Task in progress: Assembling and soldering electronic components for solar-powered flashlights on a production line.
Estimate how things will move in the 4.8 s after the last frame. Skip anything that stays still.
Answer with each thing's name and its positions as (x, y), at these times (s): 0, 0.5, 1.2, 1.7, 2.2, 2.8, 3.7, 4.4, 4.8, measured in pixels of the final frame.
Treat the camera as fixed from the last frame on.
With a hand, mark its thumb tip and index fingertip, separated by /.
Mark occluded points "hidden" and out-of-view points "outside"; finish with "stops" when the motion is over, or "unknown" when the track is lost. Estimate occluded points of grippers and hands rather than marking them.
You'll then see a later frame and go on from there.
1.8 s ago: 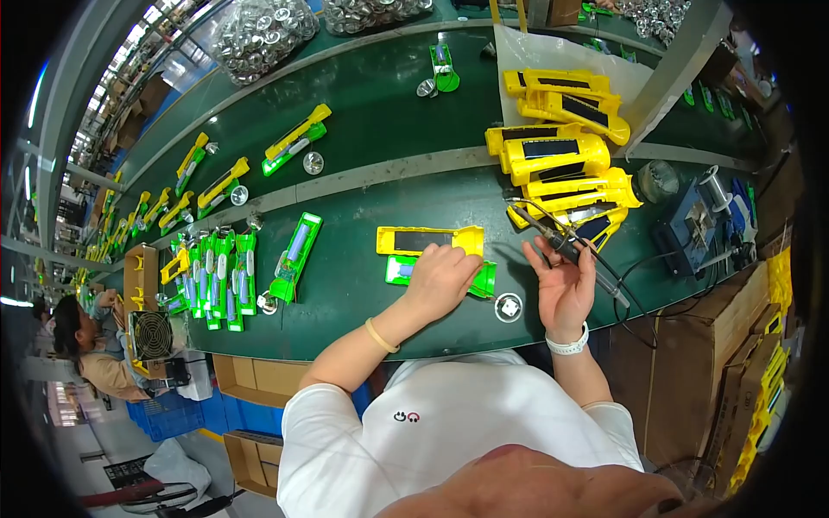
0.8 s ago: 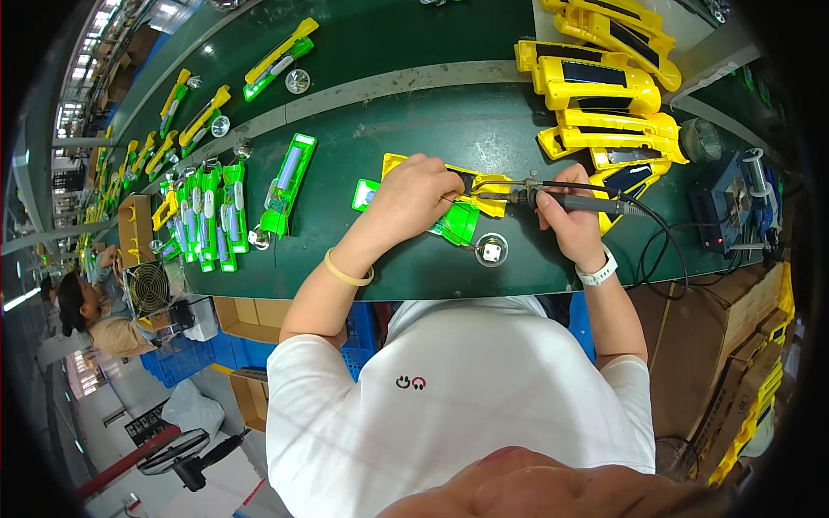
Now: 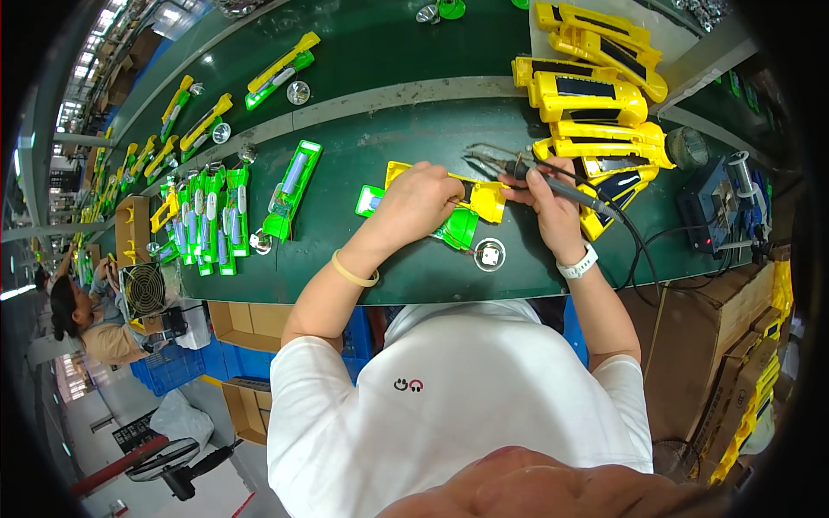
soldering iron: (557, 186) (564, 202) (517, 218) (515, 214) (646, 235) (577, 241) (690, 231) (682, 111) (689, 116)
yellow flashlight shell with solar panel: (449, 190) (458, 208) (448, 203) (448, 203) (455, 206) (454, 206) (469, 207) (354, 34) (331, 44)
green flashlight half with battery and reflector: (418, 218) (431, 235) (431, 235) (431, 235) (423, 235) (427, 233) (437, 230) (350, 49) (319, 63)
left hand: (451, 203)/(455, 199) (425, 207)/(423, 187) (412, 204)/(412, 198) (411, 201)/(413, 198) (406, 202)/(408, 198) (412, 199)/(411, 196) (410, 212)/(419, 191) (339, 71)/(325, 46) (358, 13)/outside
right hand: (534, 175)/(540, 168) (545, 193)/(554, 188) (485, 215)/(502, 207) (485, 211)/(499, 204) (660, 236)/(652, 228) (571, 230)/(574, 225) (698, 246)/(697, 224) (683, 108)/(676, 98) (685, 114)/(679, 98)

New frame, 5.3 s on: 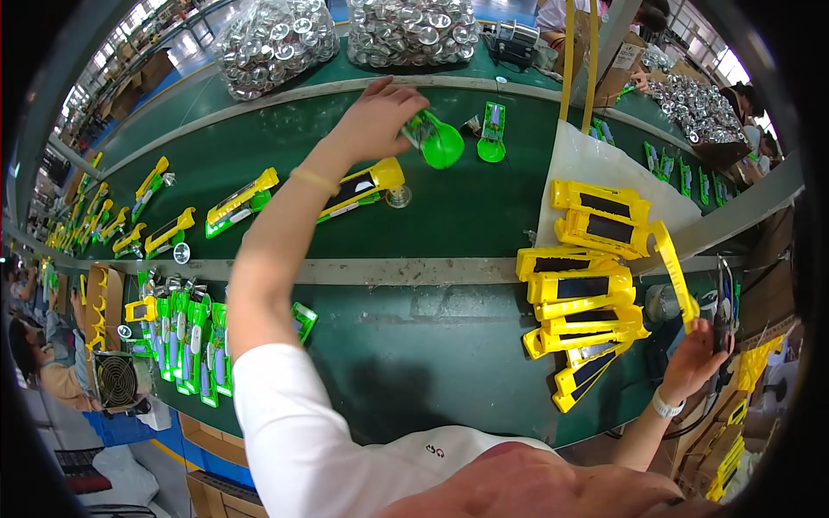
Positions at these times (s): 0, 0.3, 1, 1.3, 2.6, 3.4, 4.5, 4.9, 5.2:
soldering iron: (723, 311) (601, 374) (522, 373) (526, 369) (567, 406) (548, 432) (565, 422) (579, 406) (578, 403)
yellow flashlight shell with solar panel: (674, 269) (513, 332) (423, 389) (425, 384) (451, 378) stops
green flashlight half with battery and reflector: (429, 135) (400, 384) (429, 428) (437, 413) (441, 393) (438, 396) (440, 394) (440, 396) (424, 392)
left hand: (405, 137)/(426, 107) (363, 382)/(393, 358) (419, 447)/(420, 419) (428, 432)/(433, 403) (402, 396)/(413, 376) (426, 417)/(439, 412) (436, 413)/(447, 410) (484, 402)/(482, 393) (465, 401)/(463, 398)
right hand: (723, 362)/(725, 329) (621, 391)/(612, 363) (521, 370)/(516, 354) (519, 366)/(516, 349) (573, 404)/(568, 396) (533, 427)/(540, 418) (562, 415)/(566, 403) (584, 402)/(583, 394) (580, 397)/(575, 392)

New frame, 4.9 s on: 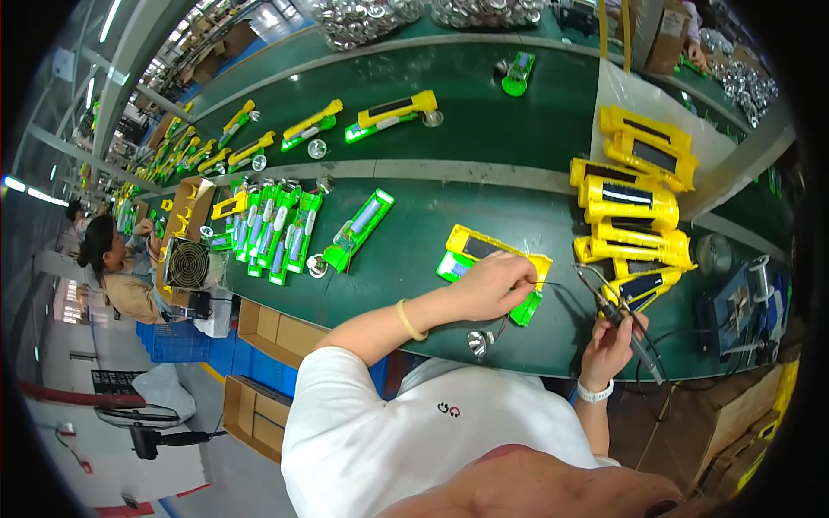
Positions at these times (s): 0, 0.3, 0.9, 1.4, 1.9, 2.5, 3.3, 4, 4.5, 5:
soldering iron: (624, 324) (623, 318) (598, 313) (588, 308) (597, 302) (584, 290) (573, 288) (548, 292) (591, 291) (597, 292)
yellow flashlight shell with solar panel: (495, 254) (495, 254) (495, 254) (495, 254) (495, 254) (503, 275) (500, 270) (495, 270) (503, 274) (505, 271)
green flashlight half with battery and reflector: (490, 286) (476, 284) (463, 278) (465, 284) (464, 285) (468, 292) stops
left hand: (530, 294)/(529, 284) (513, 295)/(511, 290) (499, 273)/(501, 269) (501, 276)/(500, 274) (500, 276)/(500, 274) (507, 288)/(505, 285) (466, 254)/(467, 247) (471, 261)/(467, 259) stops
right hand: (629, 319)/(628, 312) (625, 310)/(621, 307) (580, 303)/(592, 300) (563, 301)/(577, 299) (575, 296)/(589, 294) (568, 282)/(577, 277) (554, 281)/(570, 277) (528, 286)/(545, 280) (583, 279)/(591, 276) (590, 281)/(593, 274)

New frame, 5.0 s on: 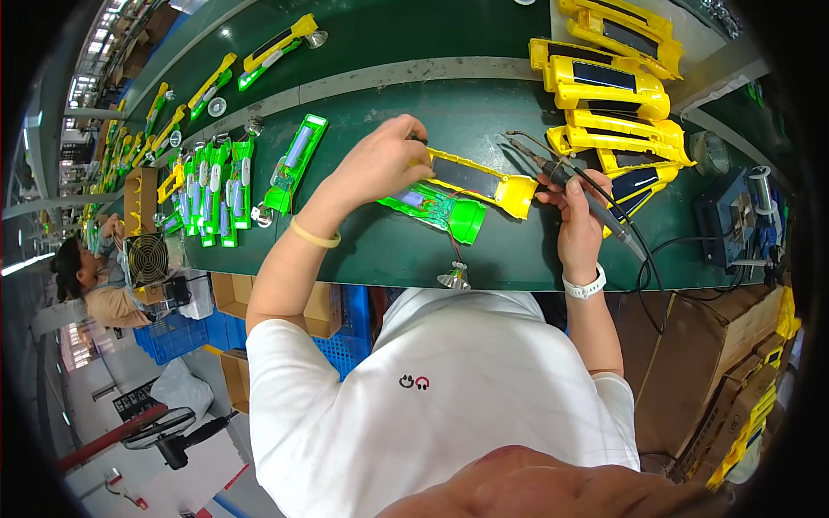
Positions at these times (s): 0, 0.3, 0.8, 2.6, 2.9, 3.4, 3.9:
soldering iron: (583, 194) (581, 198) (589, 232) (720, 191) (731, 190) (738, 282) (773, 244)
yellow flashlight shell with solar panel: (469, 179) (468, 179) (460, 182) (462, 184) (468, 192) (452, 210) (394, 15)
green flashlight half with battery and reflector: (431, 207) (423, 205) (423, 206) (422, 205) (426, 216) (436, 227) (401, 30)
yellow flashlight shell with solar panel: hidden hidden hidden (636, 149) (674, 160) (724, 195) (759, 97)
left hand: (425, 174)/(424, 168) (468, 205)/(473, 192) (461, 203)/(464, 195) (457, 198)/(458, 193) (459, 187)/(463, 169) (416, 237)/(425, 207) (382, 52)/(372, 24)
right hand: (572, 181)/(575, 173) (566, 187)/(570, 178) (580, 225)/(589, 216) (722, 193)/(723, 177) (728, 174)/(733, 163) (734, 282)/(759, 272) (757, 274)/(776, 251)

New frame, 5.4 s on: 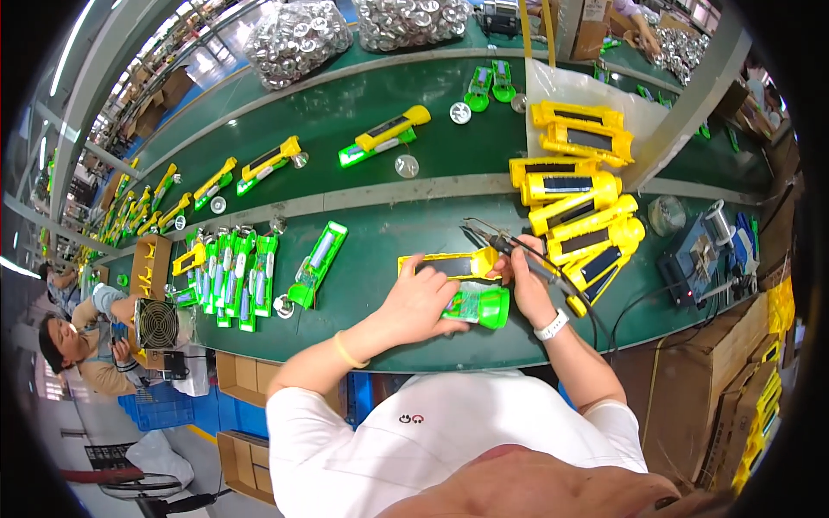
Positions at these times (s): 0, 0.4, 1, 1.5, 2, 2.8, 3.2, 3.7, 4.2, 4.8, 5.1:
soldering iron: (531, 263) (571, 276) (564, 318) (564, 328) (561, 325) (568, 260) (547, 269) (553, 299) (551, 297) (551, 296) (567, 285)
green flashlight half with battery and reflector: (460, 304) (457, 296) (462, 300) (463, 298) (462, 299) (458, 301) (427, 298) stops
left hand: (458, 327)/(454, 288) (371, 279)/(364, 250) (453, 314)/(473, 300) (458, 315)/(466, 309) (456, 318)/(465, 310) (496, 302)/(497, 293) (453, 284)/(454, 277) (460, 292)/(462, 289) (464, 292)/(462, 289) stops
right hand: (515, 252)/(512, 242) (573, 273)/(567, 261) (551, 311)/(559, 304) (542, 322)/(554, 316) (539, 321)/(549, 315) (559, 247)/(558, 239) (536, 258)/(539, 255) (535, 295)/(547, 290) (532, 294)/(543, 293) (532, 294)/(543, 290) (557, 277)/(561, 268)

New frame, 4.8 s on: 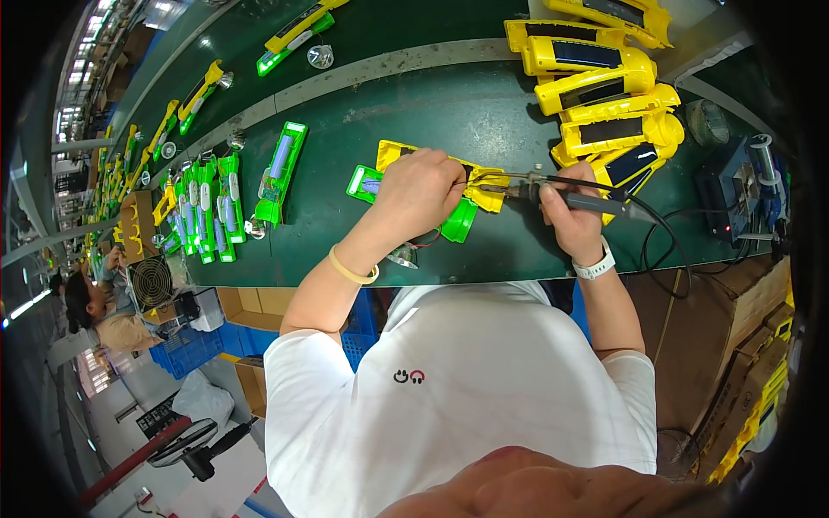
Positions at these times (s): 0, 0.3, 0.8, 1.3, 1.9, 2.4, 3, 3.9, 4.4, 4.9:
soldering iron: (567, 198) (589, 188) (554, 171) (552, 177) (571, 208) (567, 206) (561, 182) (556, 184) (553, 181) (498, 186)
left hand: (458, 186)/(454, 182) (459, 183)/(455, 181) (460, 183)/(456, 180) (438, 197)/(431, 180) (449, 194)/(455, 188) (449, 194)/(457, 188) (453, 193)/(456, 184) (444, 201)/(441, 178) (453, 201)/(453, 188) (387, 172)/(391, 166)
right hand: (543, 193)/(557, 189) (576, 177)/(580, 164) (535, 160)/(540, 152) (534, 163)/(538, 155) (545, 203)/(559, 196) (537, 203)/(552, 195) (541, 170)/(553, 159) (532, 169)/(540, 159) (532, 167)/(543, 161) (467, 182)/(487, 171)

